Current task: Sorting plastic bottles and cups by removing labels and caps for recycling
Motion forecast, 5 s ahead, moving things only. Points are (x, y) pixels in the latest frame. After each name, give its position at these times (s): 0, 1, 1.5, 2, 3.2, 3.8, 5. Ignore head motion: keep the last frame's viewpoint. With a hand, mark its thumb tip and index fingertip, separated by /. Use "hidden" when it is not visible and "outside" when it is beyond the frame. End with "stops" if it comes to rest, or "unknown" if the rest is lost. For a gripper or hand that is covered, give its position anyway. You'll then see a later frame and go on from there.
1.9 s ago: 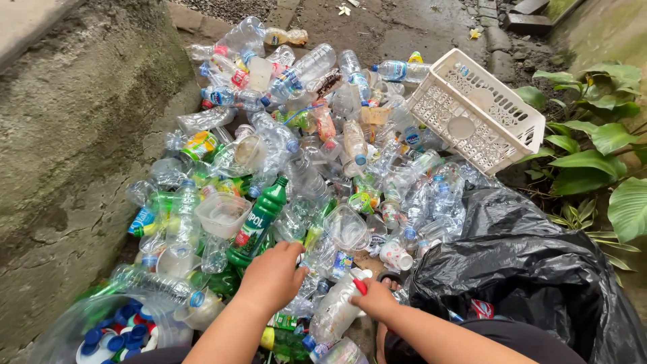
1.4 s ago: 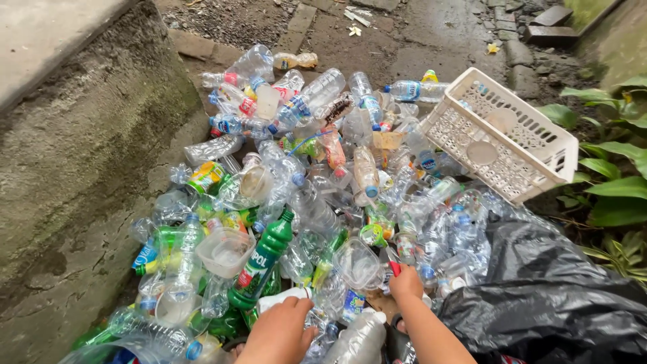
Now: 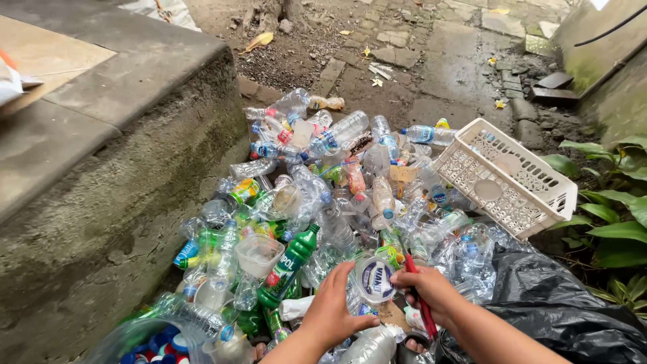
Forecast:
red utility knife: (419, 293) (410, 288) (406, 285) (403, 287) (372, 315) stops
clear plastic Viand water cup: (370, 282) (355, 293) (359, 283) (354, 289) (331, 271) stops
white and purple Viand film lid: (377, 280) (373, 281) (374, 284) (374, 286) (344, 272) (346, 276) (348, 276)
left hand: (372, 325)/(352, 266) (367, 323)/(360, 286) (361, 302)/(361, 282) (363, 317)/(357, 280) (347, 293)/(338, 249) (349, 296)/(341, 252) (346, 289)/(344, 257)
right hand: (397, 280)/(397, 281) (384, 308)/(374, 278) (379, 292)/(375, 264) (374, 312)/(370, 272) (372, 317)/(368, 315) stops

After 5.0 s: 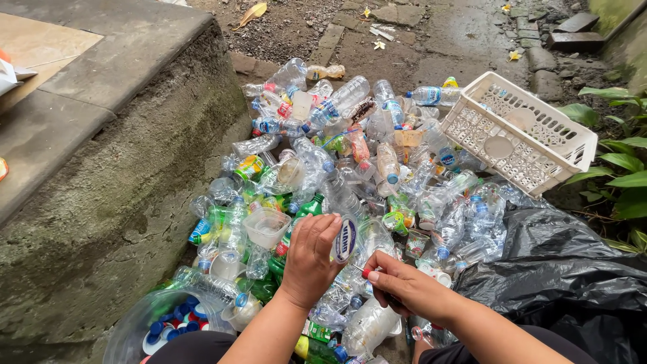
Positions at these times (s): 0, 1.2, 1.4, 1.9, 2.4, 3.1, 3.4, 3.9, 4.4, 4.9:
red utility knife: (370, 275) (379, 273) (379, 273) (382, 272) (381, 272) (388, 267) (390, 268) (395, 277) (383, 268) (385, 267)
clear plastic Viand water cup: (337, 241) (345, 244) (347, 247) (344, 247) (343, 246) (343, 251) (344, 257) (341, 247) stops
white and purple Viand film lid: (346, 240) (352, 244) (354, 246) (352, 246) (349, 245) (351, 250) (352, 256) (357, 246) (349, 241) (347, 243)
left hand: (346, 254)/(340, 221) (351, 262)/(345, 223) (349, 267)/(346, 224) (345, 267)/(340, 223) (346, 264)/(339, 223) (350, 272)/(340, 230) (354, 284)/(346, 237) (357, 275)/(344, 225) (357, 269)/(340, 223) (357, 269)/(338, 228)
right hand: (373, 273)/(370, 281) (379, 275)/(381, 277) (380, 275)/(378, 277) (381, 277)/(379, 273) (380, 274)/(379, 273) (384, 273)/(383, 267) (386, 276)/(382, 266) (384, 277)/(367, 255) (378, 273)/(365, 250) (379, 270)/(366, 249)

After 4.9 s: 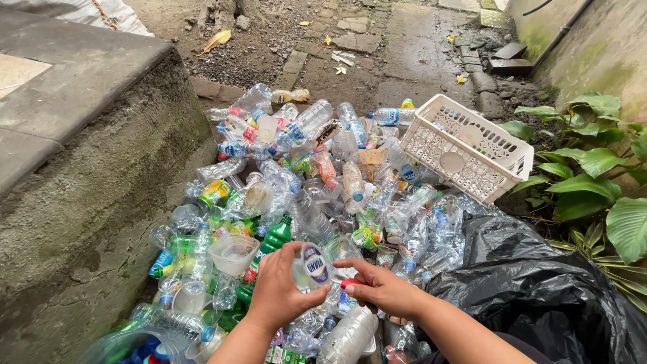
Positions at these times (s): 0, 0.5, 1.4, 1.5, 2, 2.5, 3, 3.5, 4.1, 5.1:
clear plastic Viand water cup: (307, 267) (309, 270) (309, 278) (308, 275) (314, 273) (306, 269) (309, 273) (310, 279) (309, 281) (317, 276)
white and purple Viand film lid: (314, 264) (316, 267) (319, 276) (319, 270) (325, 264) (313, 264) (318, 269) (318, 274) (318, 279) (323, 269)
left hand: (326, 290)/(305, 249) (324, 293)/(311, 254) (316, 300)/(317, 264) (315, 298)/(313, 257) (335, 300)/(315, 242) (324, 289)/(307, 246) (325, 296)/(312, 255) (322, 302)/(316, 261) (319, 310)/(317, 267) (334, 302)/(319, 247)
right hand: (348, 289)/(334, 269) (351, 290)/(337, 272) (354, 297)/(335, 273) (352, 296)/(334, 272) (346, 289)/(333, 261) (351, 294)/(334, 264) (352, 292)/(335, 264) (356, 294)/(338, 266) (359, 299)/(340, 271) (348, 287)/(334, 262)

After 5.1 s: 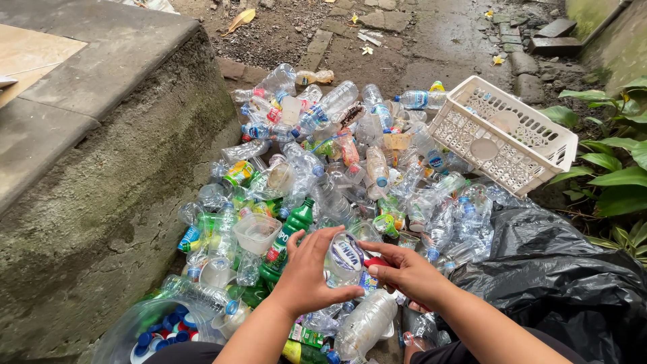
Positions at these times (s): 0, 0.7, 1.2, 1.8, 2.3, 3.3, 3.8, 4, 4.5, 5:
red utility knife: (377, 265) (382, 272) (384, 273) (377, 269) (391, 245) outside (479, 313) (402, 275) (296, 251) (325, 226)
clear plastic Viand water cup: (341, 260) (335, 266) (334, 268) (330, 273) (331, 265) (339, 260) (369, 292) (348, 292) (223, 262) outside
white and purple Viand film lid: (347, 253) (341, 262) (355, 255) (344, 255) (367, 220) outside hidden hidden hidden hidden
left hand: (357, 286)/(344, 231) (350, 291)/(341, 251) (347, 288)/(340, 252) (334, 270)/(338, 252) (341, 279)/(341, 255) (346, 267)/(349, 244) (358, 267)/(379, 264) (343, 264)/(361, 265) (223, 297)/(219, 255) outside
right hand: (372, 273)/(358, 246) (377, 284)/(360, 254) (379, 284)/(363, 258) (376, 275)/(355, 258) (394, 244)/(379, 223) outside (447, 311)/(438, 269) (375, 281)/(373, 272) (265, 250)/(271, 248) (304, 231)/(304, 222)

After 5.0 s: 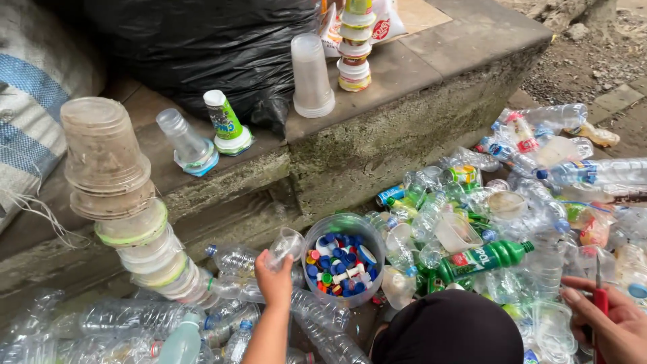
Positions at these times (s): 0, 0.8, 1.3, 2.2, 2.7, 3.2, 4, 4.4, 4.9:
red utility knife: (600, 306) (610, 328) (604, 333) outside outside outside outside outside outside
clear plastic Viand water cup: (284, 249) (293, 252) (290, 255) (272, 263) (272, 263) (272, 263) hidden hidden hidden
left hand: (293, 258)/(270, 251) (291, 262)/(286, 241) (286, 263)/(290, 246) (389, 245)/(390, 228) (417, 253)/(414, 252) (416, 299)/(408, 290) (439, 335)/(435, 335) (441, 335)/(437, 335) (456, 313)/(451, 311)
right hand: (570, 293)/(567, 283) (582, 321)/(577, 315) (578, 329)/(570, 321) outside/(575, 357) outside/(592, 348) outside/(595, 348) outside/(597, 355) outside/(604, 355) outside/(635, 354)

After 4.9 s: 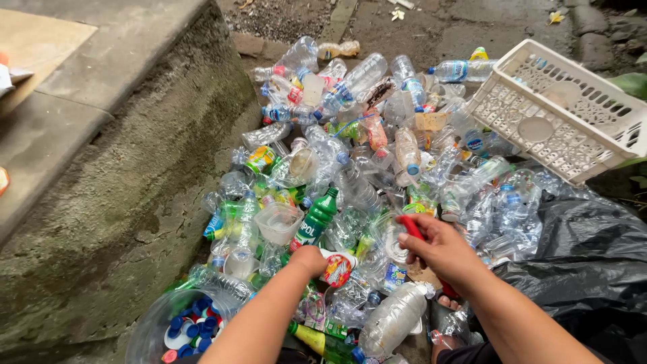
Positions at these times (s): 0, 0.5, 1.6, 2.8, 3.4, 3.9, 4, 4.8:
red utility knife: (416, 233) (400, 249) (403, 247) (391, 270) (394, 279) (394, 277) (389, 271) (385, 255)
clear plastic cup with red lid: (335, 269) (349, 247) (349, 218) (346, 217) (345, 217) (349, 218) (353, 222) (347, 222)
left hand: (320, 265)/(319, 264) (326, 247)/(338, 251) (357, 229)/(353, 210) (350, 232)/(340, 197) (348, 231)/(340, 197) (345, 230)/(345, 201) (350, 232)/(350, 204) (348, 237)/(341, 203)
right hand: (399, 241)/(400, 222) (371, 270)/(366, 241) (369, 253)/(366, 232) (381, 251)/(361, 237) (379, 255)/(357, 236) (378, 255)/(360, 235) (377, 253)/(360, 235) (382, 253)/(370, 229)

